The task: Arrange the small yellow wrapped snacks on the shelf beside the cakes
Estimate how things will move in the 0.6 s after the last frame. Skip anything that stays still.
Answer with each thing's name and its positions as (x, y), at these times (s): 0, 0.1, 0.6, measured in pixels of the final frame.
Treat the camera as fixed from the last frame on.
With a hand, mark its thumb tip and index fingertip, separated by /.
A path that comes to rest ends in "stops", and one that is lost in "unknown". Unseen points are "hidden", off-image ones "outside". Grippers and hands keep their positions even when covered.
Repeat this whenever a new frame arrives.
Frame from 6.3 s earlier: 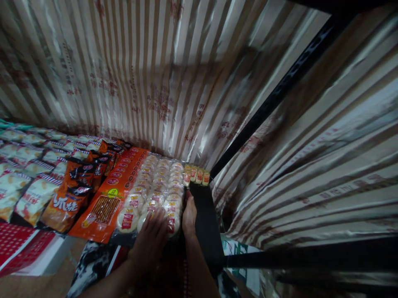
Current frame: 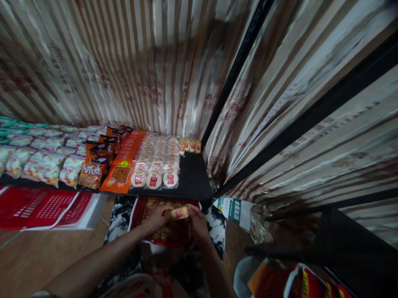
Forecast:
small yellow wrapped snack: (180, 214) (181, 212) (182, 200)
left hand: (171, 212)/(176, 213) (174, 213)/(177, 215) (182, 207)/(181, 208)
right hand: (189, 207)/(187, 206) (189, 204)/(187, 204) (185, 194)/(187, 189)

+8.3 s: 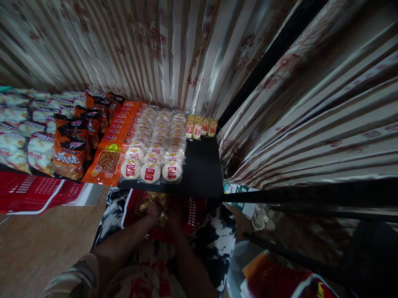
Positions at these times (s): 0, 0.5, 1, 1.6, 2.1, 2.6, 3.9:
small yellow wrapped snack: hidden hidden hidden (161, 215) (166, 217) (172, 215) (188, 195)

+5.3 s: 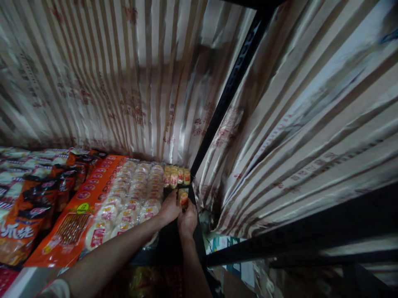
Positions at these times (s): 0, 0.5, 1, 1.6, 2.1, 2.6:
small yellow wrapped snack: (183, 198) (184, 184) (182, 182) stops
right hand: (182, 205)/(187, 198) (183, 188)/(188, 185) (181, 186)/(186, 182) stops

